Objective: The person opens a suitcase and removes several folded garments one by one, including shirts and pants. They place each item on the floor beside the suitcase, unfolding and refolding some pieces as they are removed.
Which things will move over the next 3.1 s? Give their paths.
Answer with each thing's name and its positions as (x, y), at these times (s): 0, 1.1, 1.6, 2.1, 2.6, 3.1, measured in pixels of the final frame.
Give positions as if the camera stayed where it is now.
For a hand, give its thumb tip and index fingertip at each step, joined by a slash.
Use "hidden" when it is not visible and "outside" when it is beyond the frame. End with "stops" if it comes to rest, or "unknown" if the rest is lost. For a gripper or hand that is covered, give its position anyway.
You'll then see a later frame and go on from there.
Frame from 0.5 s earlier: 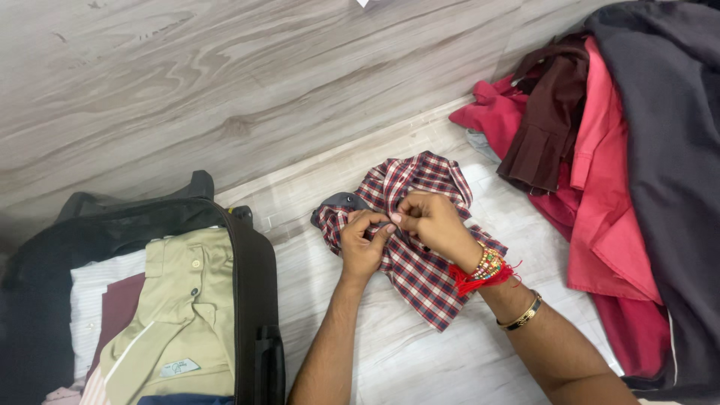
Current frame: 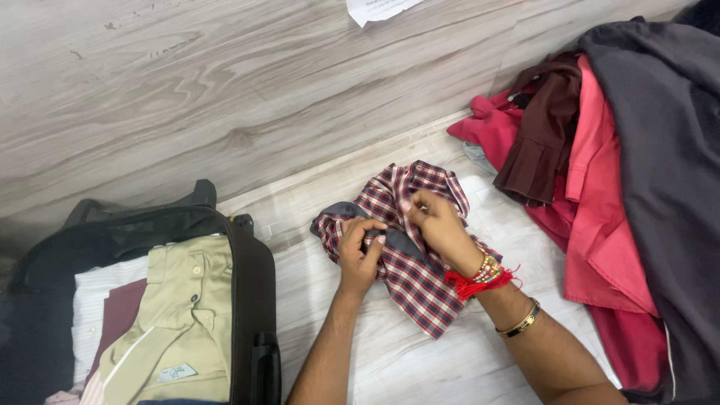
left hand: (383, 234)/(383, 226) (390, 225)/(390, 232) (398, 234)/(399, 231) (388, 231)/(388, 226) (392, 241)/(398, 236) (417, 251)/(404, 253)
right hand: (402, 200)/(405, 212) (392, 237)/(403, 230) (397, 224)/(408, 226) (395, 221)/(404, 221) (403, 212)/(411, 220) (407, 203)/(411, 209)

